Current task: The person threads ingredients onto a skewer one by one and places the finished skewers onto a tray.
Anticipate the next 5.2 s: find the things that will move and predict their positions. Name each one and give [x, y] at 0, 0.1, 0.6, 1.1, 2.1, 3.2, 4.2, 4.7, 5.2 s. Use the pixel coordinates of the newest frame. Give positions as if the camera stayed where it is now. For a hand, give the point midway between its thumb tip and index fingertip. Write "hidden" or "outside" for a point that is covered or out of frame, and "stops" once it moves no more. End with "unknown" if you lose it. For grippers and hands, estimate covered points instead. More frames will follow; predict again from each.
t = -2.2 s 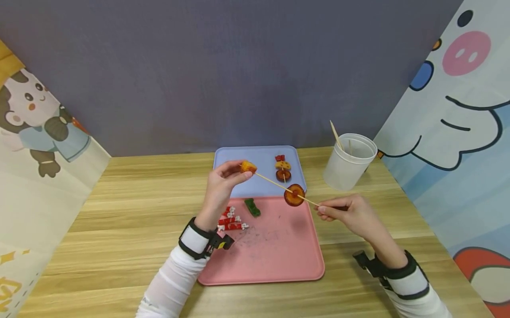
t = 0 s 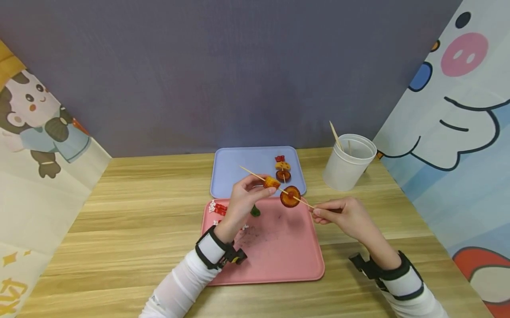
wooden skewer: [280, 190] [280, 190] [289, 187] [307, 186] [313, 185] [303, 184] [282, 176] stops
round brown mushroom piece: [290, 196] [290, 196] [297, 193] [315, 192] [322, 191] [311, 190] [296, 184] stops
orange food chunk: [272, 183] [272, 183] [280, 181] [298, 180] [306, 180] [295, 179] [278, 173] stops
green pepper piece: [255, 211] [255, 211] [255, 211] [253, 208] [254, 209] [253, 183] [236, 154] stops
left hand: [274, 184] [274, 184] [259, 191] [252, 204] [248, 212] [251, 188] [236, 160] stops
right hand: [316, 212] [316, 212] [323, 208] [339, 206] [346, 206] [337, 204] [321, 197] stops

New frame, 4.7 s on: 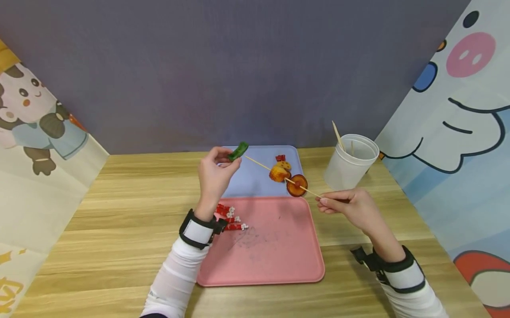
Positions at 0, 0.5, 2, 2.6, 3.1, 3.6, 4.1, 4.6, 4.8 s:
wooden skewer: [284, 178] [284, 178] [283, 178] [282, 179] [283, 179] [281, 183] [276, 188] [274, 181] [272, 179]
round brown mushroom piece: [297, 185] [297, 185] [296, 185] [293, 186] [291, 186] [288, 190] [279, 195] [273, 181] [270, 179]
orange food chunk: [279, 174] [279, 174] [277, 173] [276, 174] [274, 172] [273, 175] [269, 176] [269, 165] [268, 163]
green pepper piece: [239, 151] [239, 152] [245, 154] [251, 158] [260, 163] [261, 164] [261, 164] [266, 155] [265, 154]
left hand: [238, 156] [238, 157] [247, 161] [251, 163] [261, 169] [261, 169] [259, 167] [207, 164] [191, 171]
right hand: [323, 200] [323, 199] [321, 200] [319, 202] [316, 203] [310, 209] [295, 218] [280, 200] [277, 198]

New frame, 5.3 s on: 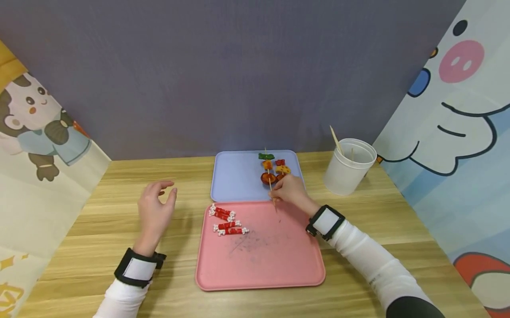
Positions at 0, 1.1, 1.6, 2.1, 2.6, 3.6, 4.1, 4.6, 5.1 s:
wooden skewer: hidden hidden hidden hidden hidden hidden hidden [339, 144] [367, 154]
left hand: [174, 187] [171, 186] [171, 186] [197, 176] [220, 171] [222, 171] [223, 169] [231, 162] [240, 159]
right hand: [273, 195] [269, 196] [269, 196] [308, 166] [357, 157] [356, 147] [359, 145] [371, 142] [390, 146]

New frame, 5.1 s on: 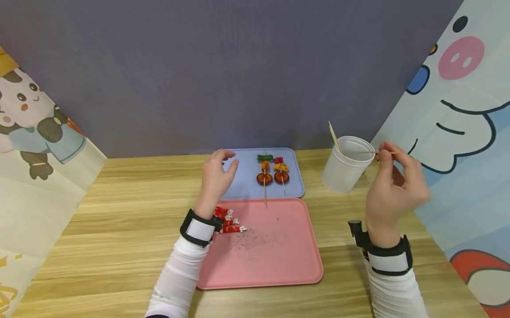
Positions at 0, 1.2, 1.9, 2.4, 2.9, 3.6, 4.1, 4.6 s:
wooden skewer: [367, 153] [310, 171] [299, 168] [274, 160] [270, 167] [277, 168] [292, 170] [300, 170]
left hand: [238, 157] [292, 183] [291, 187] [285, 176] [282, 171] [272, 172] [239, 195] [224, 221]
right hand: [390, 145] [322, 159] [313, 159] [306, 177] [306, 195] [314, 198] [328, 198] [335, 197]

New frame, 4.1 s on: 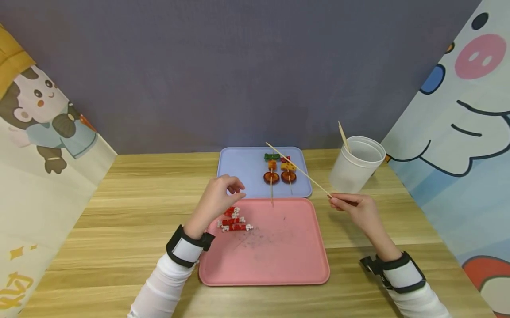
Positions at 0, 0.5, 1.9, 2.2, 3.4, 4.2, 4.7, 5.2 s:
wooden skewer: [300, 170] [308, 170] [301, 167] [289, 172] [282, 174] stops
red and white wrapped candy: [231, 222] [231, 222] [235, 192] [234, 172] [240, 146] [244, 148] [246, 150] [254, 155]
left hand: [246, 194] [231, 219] [232, 197] [231, 176] [237, 150] [242, 152] [243, 155] [253, 161]
right hand: [336, 199] [343, 198] [339, 196] [332, 199] [325, 201] [325, 203] [323, 202] [320, 202]

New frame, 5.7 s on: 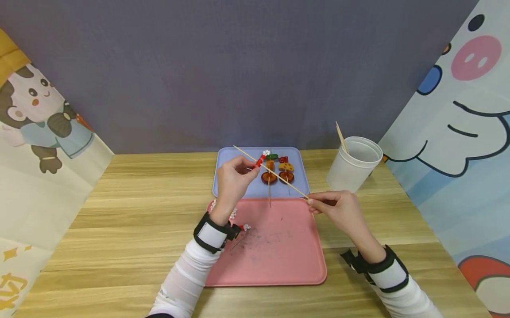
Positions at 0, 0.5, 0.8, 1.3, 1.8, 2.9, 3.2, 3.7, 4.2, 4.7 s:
wooden skewer: [273, 173] [273, 174] [273, 173] [274, 173] [275, 171] [308, 173] [310, 172] [310, 172] [300, 170] [279, 166]
red and white wrapped candy: [260, 161] [270, 167] [281, 177] [289, 182] [291, 182] [321, 185] [323, 185] [323, 185] [314, 183] [297, 180]
red and white wrapped candy: [241, 228] [241, 228] [241, 228] [241, 228] [241, 228] [241, 228] [241, 228] [235, 230] [237, 209] [232, 175]
left hand: [259, 167] [269, 176] [279, 184] [287, 191] [284, 191] [231, 226] [228, 229] [228, 230] [232, 213] [228, 179]
right hand: [312, 200] [311, 202] [309, 202] [308, 203] [312, 202] [341, 201] [344, 201] [343, 201] [334, 198] [320, 195]

